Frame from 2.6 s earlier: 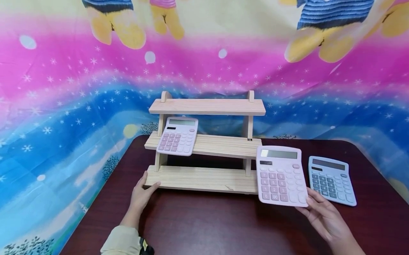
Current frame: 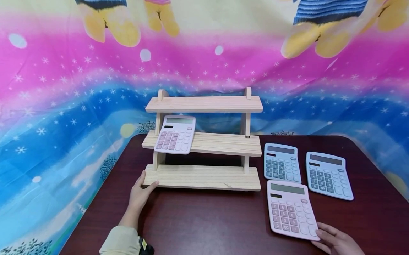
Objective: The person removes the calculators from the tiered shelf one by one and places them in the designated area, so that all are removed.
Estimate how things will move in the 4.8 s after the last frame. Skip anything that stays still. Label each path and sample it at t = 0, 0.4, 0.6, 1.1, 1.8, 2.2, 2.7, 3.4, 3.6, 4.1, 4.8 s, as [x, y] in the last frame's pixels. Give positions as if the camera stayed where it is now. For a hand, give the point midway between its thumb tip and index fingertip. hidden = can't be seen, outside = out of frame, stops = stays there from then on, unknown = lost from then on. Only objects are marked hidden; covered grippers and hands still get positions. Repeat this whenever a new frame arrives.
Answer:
right hand: [315, 230] [318, 231] [319, 232] [321, 221] [297, 210] [286, 204] [268, 196] [246, 182] [242, 179] [232, 172] [217, 160]

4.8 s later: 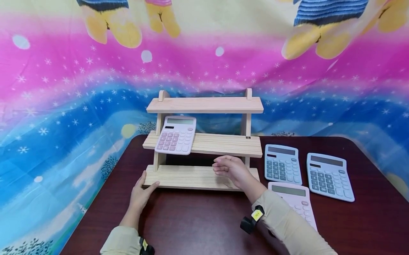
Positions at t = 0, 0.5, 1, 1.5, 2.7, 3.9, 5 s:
pink calculator: [176, 135] [176, 135] [176, 135] [176, 135] [176, 136] [196, 141] [231, 160]
right hand: [217, 161] [207, 153] [199, 147] [194, 144] [189, 146] [215, 153] [254, 172]

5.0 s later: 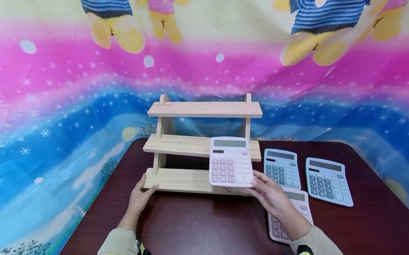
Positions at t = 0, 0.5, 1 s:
pink calculator: [231, 162] [246, 169] hidden
right hand: [253, 175] [270, 184] unknown

